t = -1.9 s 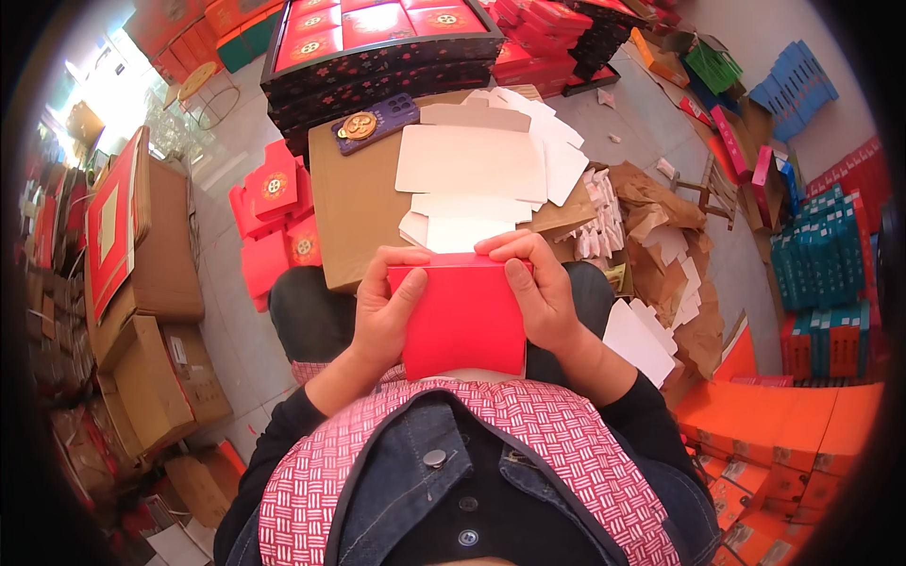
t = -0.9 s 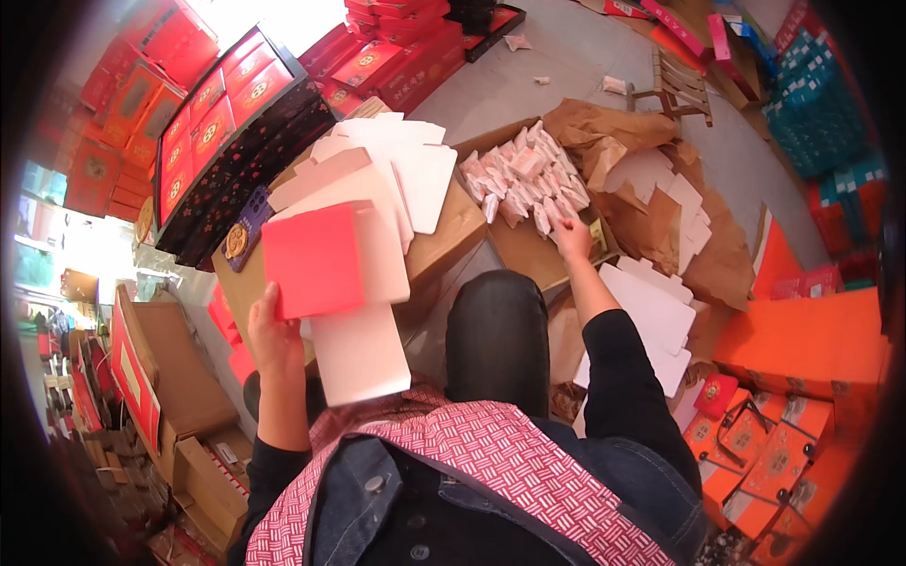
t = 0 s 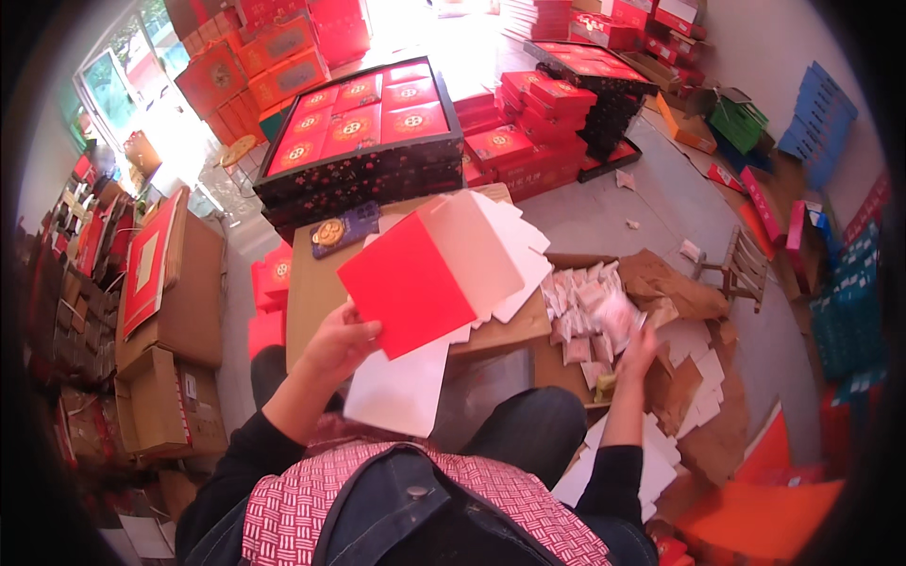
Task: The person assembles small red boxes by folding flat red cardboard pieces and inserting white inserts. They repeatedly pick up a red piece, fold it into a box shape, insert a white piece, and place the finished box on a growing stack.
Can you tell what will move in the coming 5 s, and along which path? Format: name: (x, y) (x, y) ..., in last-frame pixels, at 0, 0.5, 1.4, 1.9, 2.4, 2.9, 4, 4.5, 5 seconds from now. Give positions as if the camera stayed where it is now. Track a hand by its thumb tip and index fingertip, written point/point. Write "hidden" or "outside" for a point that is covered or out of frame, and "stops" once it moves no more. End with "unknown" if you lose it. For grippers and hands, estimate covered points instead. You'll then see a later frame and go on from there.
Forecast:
red cardboard box: (411, 283) (387, 287) (370, 409) (380, 425) stops
left hand: (374, 326)/(384, 296) (364, 342)/(371, 305) (337, 388)/(312, 333) (332, 372)/(357, 373) (340, 376)/(363, 380) (342, 380)/(351, 366) (361, 401)/(356, 360) (364, 400)/(358, 381) (362, 389)/(362, 376)
right hand: (632, 322)/(630, 321) (428, 201)/(452, 179) (422, 385)/(439, 349) (437, 398)/(429, 387) (431, 370)/(427, 381) (387, 392)/(374, 366) (389, 390)/(373, 370) (402, 393)/(387, 378) (416, 360)/(402, 357)

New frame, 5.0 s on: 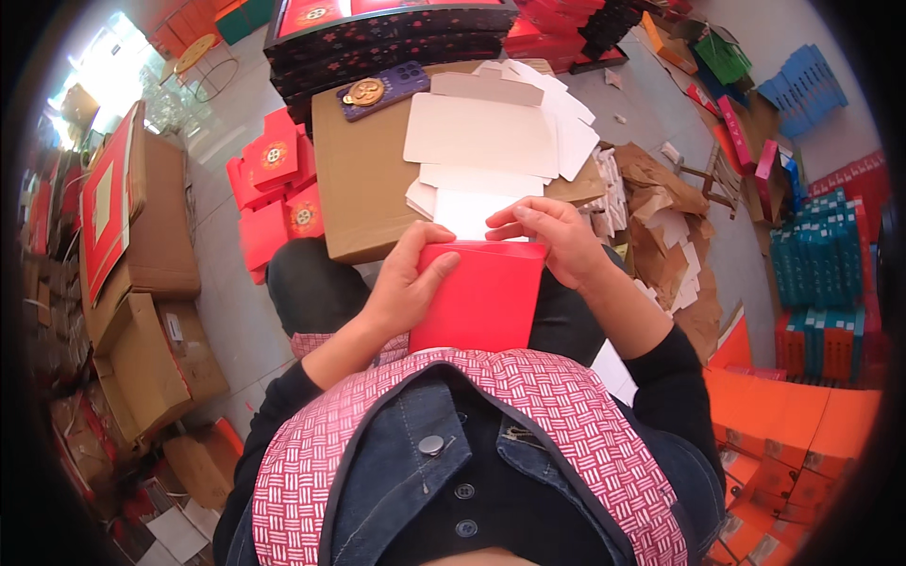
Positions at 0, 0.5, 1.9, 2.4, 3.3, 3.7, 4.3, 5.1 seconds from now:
red cardboard box: (478, 297) (474, 301) (456, 309) (448, 301) (446, 309) (447, 310) (448, 315) (443, 306)
left hand: (454, 255)/(447, 242) (466, 269)/(461, 254) (471, 256)/(465, 251) (430, 244)/(429, 224) (425, 268)/(428, 257) (426, 268)/(429, 259) (432, 276)/(431, 270) (430, 314)/(394, 256)
right hand: (517, 214)/(496, 214) (532, 242)/(516, 238) (489, 276)/(491, 244) (494, 280)/(499, 248) (497, 257)/(490, 255) (506, 254)/(497, 249) (492, 282)/(489, 265) (481, 292)/(485, 249)

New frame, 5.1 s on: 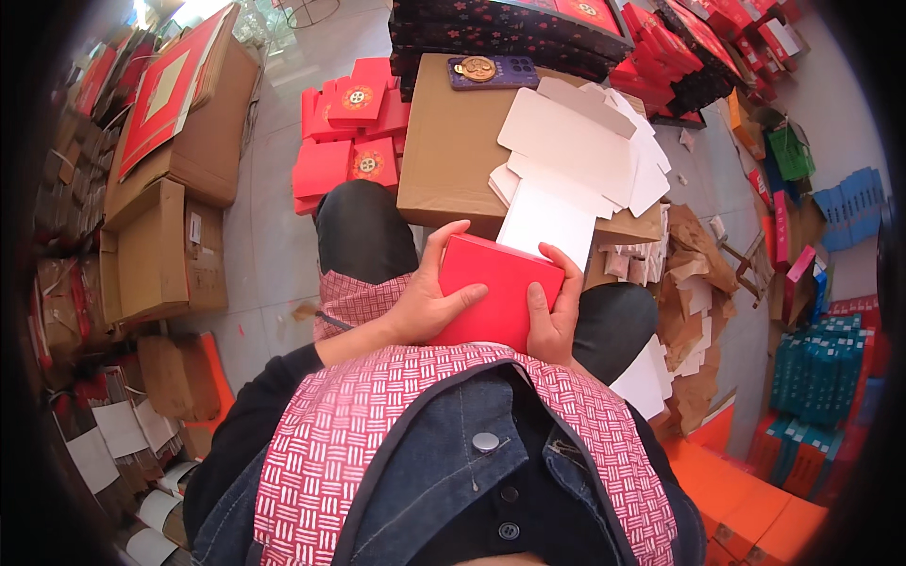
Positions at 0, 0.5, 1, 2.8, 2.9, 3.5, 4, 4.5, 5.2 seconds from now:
red cardboard box: (493, 290) (455, 232) (328, 159) (319, 159) stops
red cardboard box: (562, 170) (562, 170) (562, 170) (562, 170) (562, 170) (568, 184) (594, 291) (583, 353) (591, 360)
left hand: (482, 292)/(465, 226) (359, 182)/(425, 170) (292, 168)/(300, 153) (345, 206)/(338, 186) (372, 226)/(361, 194) (481, 246)/(492, 211) (596, 331)/(604, 320) (594, 340)/(601, 314) (599, 347)/(603, 320)
right hand: (537, 286)/(551, 248) (498, 258)/(503, 214) (502, 191)/(506, 161) (600, 489)/(533, 484) (533, 296)/(559, 279) (565, 287)/(576, 284) (578, 283)/(557, 266) (639, 336)/(618, 314) (627, 343)/(623, 316)

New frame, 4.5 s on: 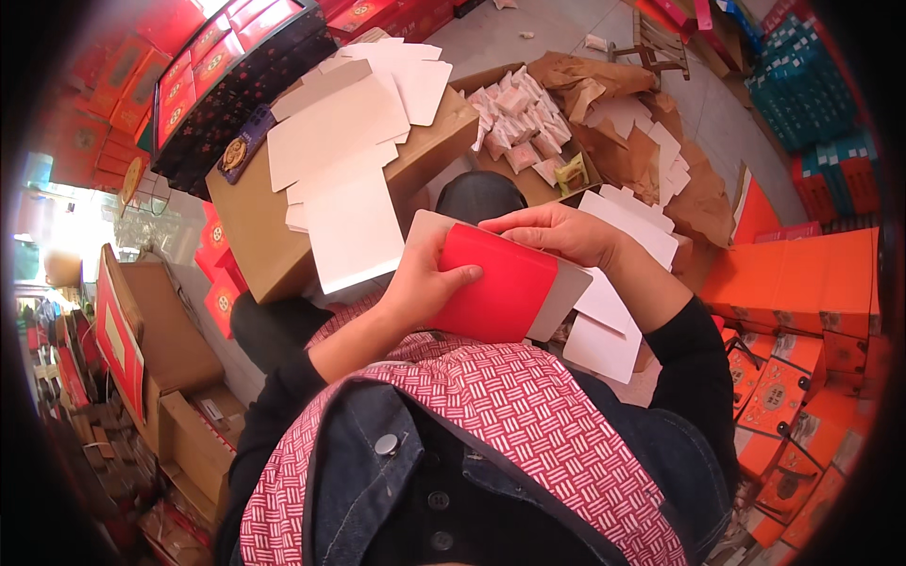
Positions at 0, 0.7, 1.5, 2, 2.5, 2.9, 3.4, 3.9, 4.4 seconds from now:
red cardboard box: (493, 283) (509, 282) (504, 289) (499, 286) (495, 288) (492, 287) (510, 248) (512, 260) (521, 268)
left hand: (478, 269)/(471, 238) (492, 270)/(479, 241) (493, 259)/(493, 257) (487, 250)/(492, 248) (483, 254)/(490, 251) (480, 252)/(481, 247) (491, 227)/(466, 175) (479, 197)/(495, 195) (492, 212)/(499, 206)
right hand: (512, 231)/(484, 225) (519, 243)/(499, 219) (526, 253)/(503, 230) (530, 257)/(506, 234) (523, 263)/(499, 244) (525, 270)/(504, 251) (568, 235)/(566, 205) (571, 217)/(569, 211) (532, 212)/(521, 202)

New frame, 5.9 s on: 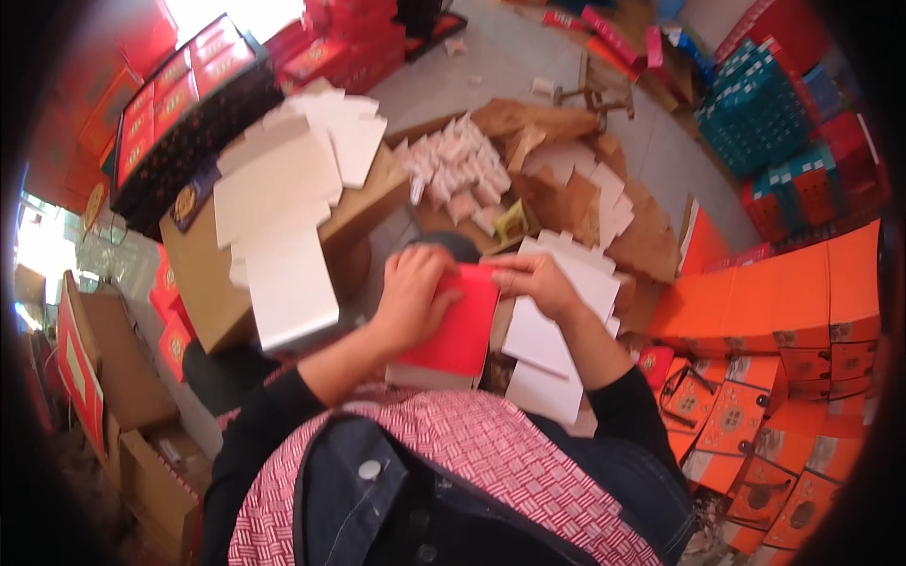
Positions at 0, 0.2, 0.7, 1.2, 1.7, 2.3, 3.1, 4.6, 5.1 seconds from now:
red cardboard box: (456, 325) (453, 328) (454, 336) (449, 334) (437, 322) (392, 311) (210, 337) (247, 255) (209, 271)
left hand: (453, 294)/(449, 275) (463, 291)/(461, 272) (479, 287)/(475, 282) (467, 276)/(468, 264) (422, 287)/(413, 273) (338, 315)/(326, 304) (176, 359)/(192, 341) (206, 276)/(230, 255) (187, 306)/(204, 271)
right hand: (494, 276)/(482, 264) (492, 270)/(480, 261) (498, 265)/(490, 266) (491, 294)/(487, 278) (473, 310)/(498, 268) (453, 273)/(442, 250) (416, 134)/(412, 134) (440, 145)/(434, 115) (213, 253)/(238, 185)

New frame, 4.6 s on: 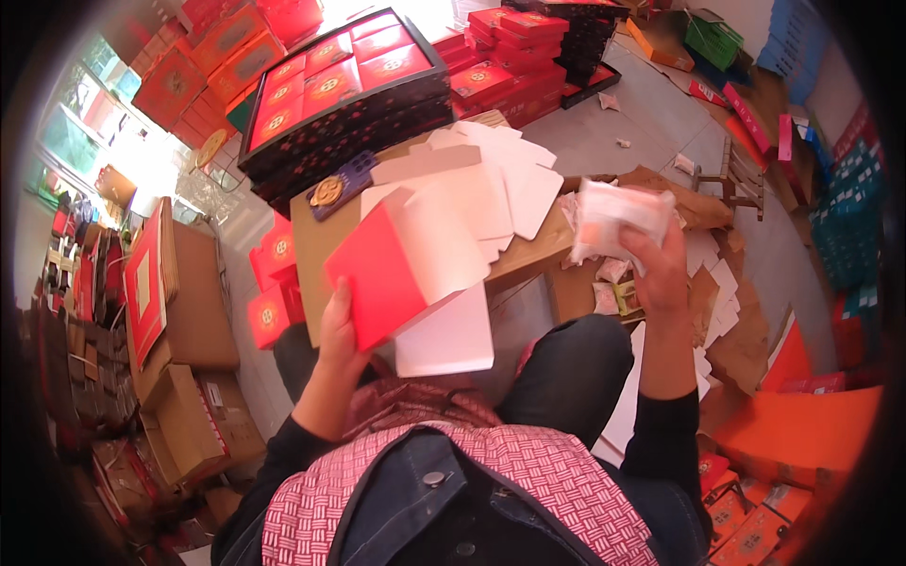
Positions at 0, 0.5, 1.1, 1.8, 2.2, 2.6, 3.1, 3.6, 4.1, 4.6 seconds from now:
red cardboard box: (389, 272) (347, 276) (527, 422) (544, 433) (544, 435) (555, 439) (558, 440) (560, 443) (557, 445) (566, 450)
left hand: (339, 278)/(369, 264) (311, 302)/(338, 273) (481, 382)/(496, 342) (539, 373)/(562, 375) (546, 372)/(557, 376) (554, 383)/(564, 390) (555, 390)/(563, 386) (552, 411)/(563, 397) (555, 420)/(558, 409) (581, 427)/(583, 418)
right hand: (622, 234)/(620, 199) (381, 281)/(423, 217) (570, 423)/(593, 386) (596, 417)/(594, 406) (606, 420)/(601, 410) (589, 398)/(585, 397) (578, 418)/(574, 391) (585, 409)/(574, 385) (582, 401)/(576, 390) (618, 421)/(618, 411)

